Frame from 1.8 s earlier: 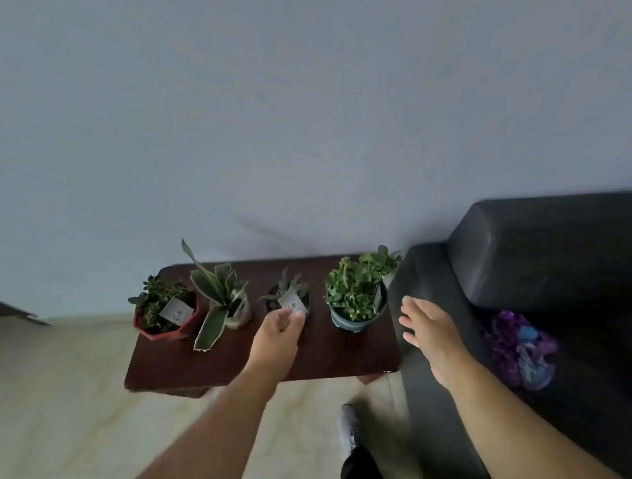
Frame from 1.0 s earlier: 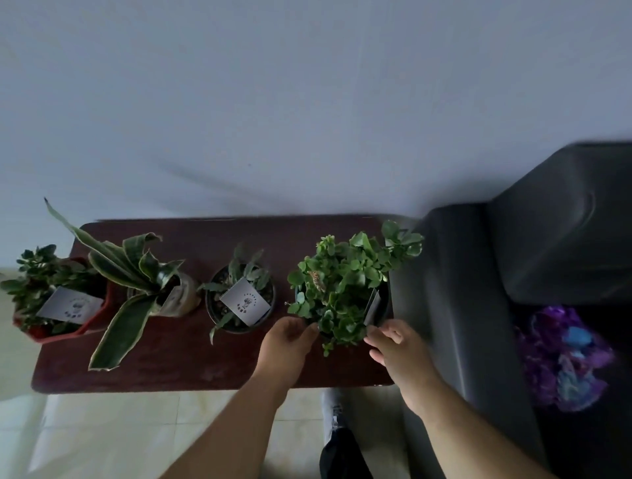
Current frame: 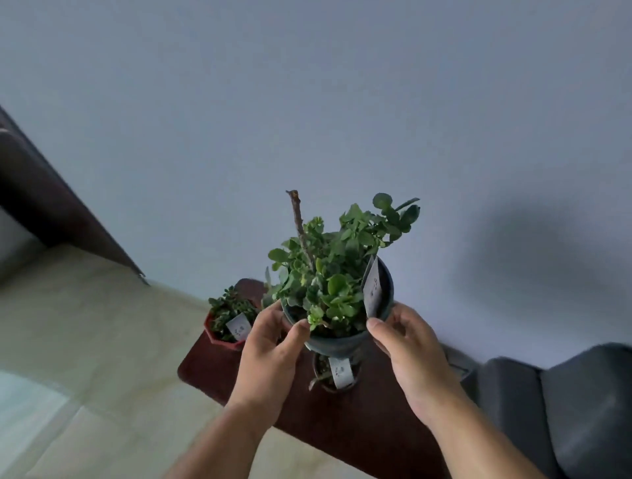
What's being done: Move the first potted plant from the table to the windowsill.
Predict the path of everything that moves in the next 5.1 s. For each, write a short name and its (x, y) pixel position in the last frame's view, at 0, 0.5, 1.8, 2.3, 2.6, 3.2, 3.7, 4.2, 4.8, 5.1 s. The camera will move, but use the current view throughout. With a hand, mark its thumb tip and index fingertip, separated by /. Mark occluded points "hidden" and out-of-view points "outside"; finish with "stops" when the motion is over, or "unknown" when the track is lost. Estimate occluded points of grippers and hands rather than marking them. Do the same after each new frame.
round-leaved plant in blue-green pot: (338, 286) outside outside outside outside outside outside outside outside outside
left hand: (306, 322)/(287, 338) outside outside outside outside outside outside outside outside outside
right hand: (364, 320)/(385, 337) outside outside outside outside outside outside outside outside outside

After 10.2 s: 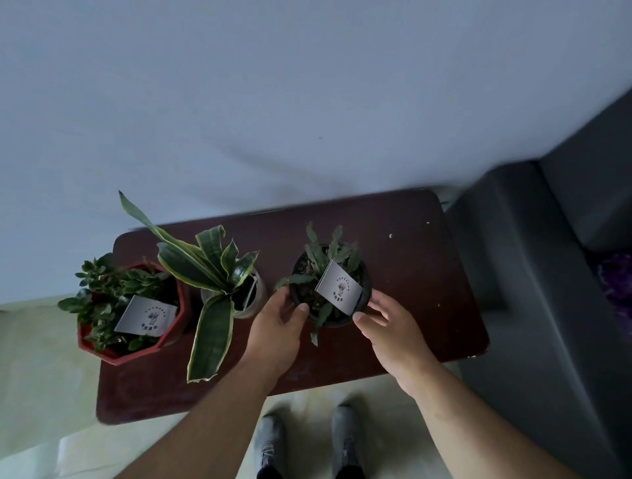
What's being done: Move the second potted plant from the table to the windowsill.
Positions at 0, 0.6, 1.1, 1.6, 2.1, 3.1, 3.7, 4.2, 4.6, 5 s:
small cactus in orange pot with black rim: (330, 286) (185, 199) hidden hidden hidden hidden hidden hidden outside outside
left hand: (307, 306)/(309, 286) (55, 384)/(22, 258) unknown
right hand: (356, 316)/(353, 294) (337, 329)/(309, 250) unknown

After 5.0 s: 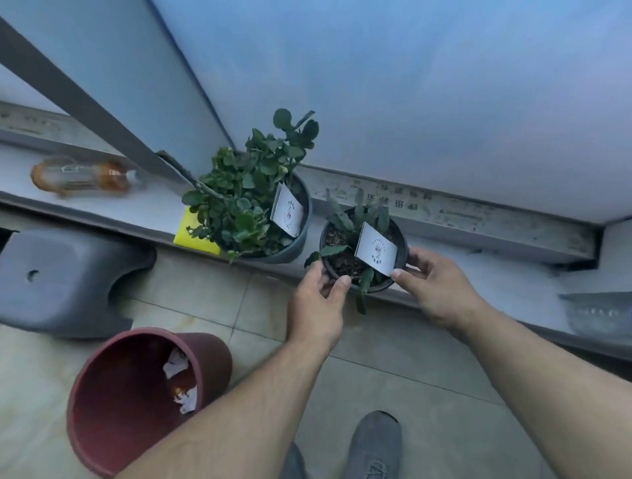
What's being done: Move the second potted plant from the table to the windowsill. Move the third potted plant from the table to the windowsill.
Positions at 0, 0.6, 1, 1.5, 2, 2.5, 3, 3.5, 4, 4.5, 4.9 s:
left hand: (347, 279)/(327, 257) (348, 269)/(342, 261) (509, 275)/(448, 211) unknown
right hand: (392, 275)/(384, 257) (396, 263)/(397, 243) outside unknown

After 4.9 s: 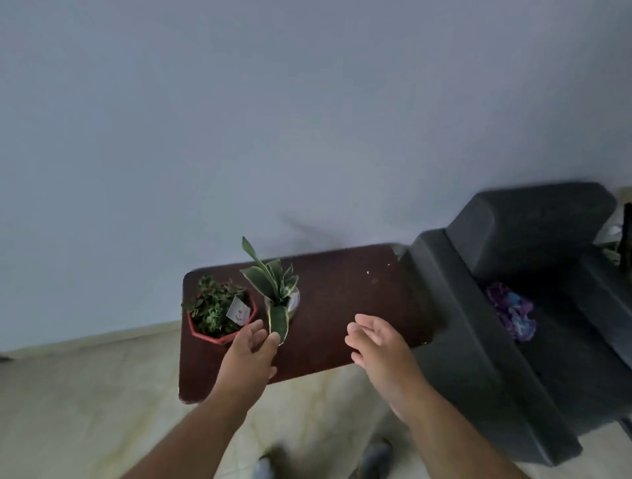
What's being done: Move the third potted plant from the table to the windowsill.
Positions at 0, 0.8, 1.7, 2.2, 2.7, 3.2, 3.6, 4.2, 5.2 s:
snake plant in white pot: (279, 295) (279, 295) (281, 294) (251, 273) outside hidden hidden hidden hidden
left hand: (275, 334)/(262, 318) (306, 313)/(288, 320) (284, 302)/(277, 309) (258, 278)/(252, 290) outside unknown
right hand: (351, 328)/(353, 316) (318, 277)/(314, 277) (299, 289)/(293, 286) (278, 261)/(269, 260) outside unknown

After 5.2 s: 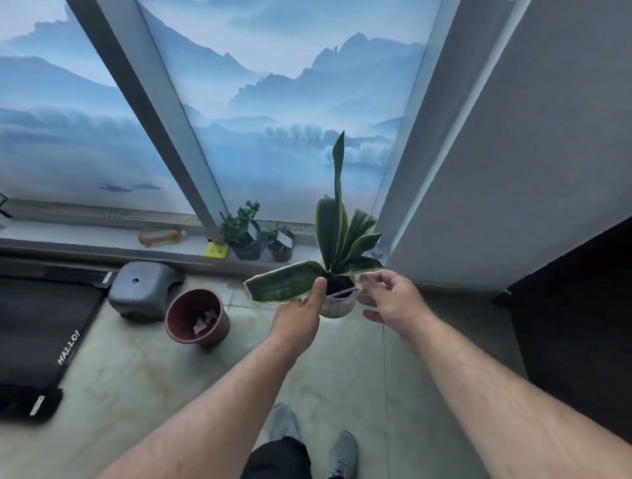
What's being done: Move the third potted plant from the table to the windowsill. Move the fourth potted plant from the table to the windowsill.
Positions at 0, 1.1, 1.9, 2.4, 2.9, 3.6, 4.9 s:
snake plant in white pot: (332, 276) (313, 237) (313, 246) (311, 226) (311, 226) hidden hidden
left hand: (324, 278)/(329, 307) (310, 237)/(309, 240) (315, 250)/(310, 254) (316, 238)/(314, 244) (321, 142)/(312, 146) (448, 134)/(456, 126) unknown
right hand: (360, 277)/(359, 284) (326, 234)/(325, 237) (324, 240)/(322, 244) (331, 223)/(330, 231) (350, 137)/(351, 157) (495, 166)/(487, 167) unknown

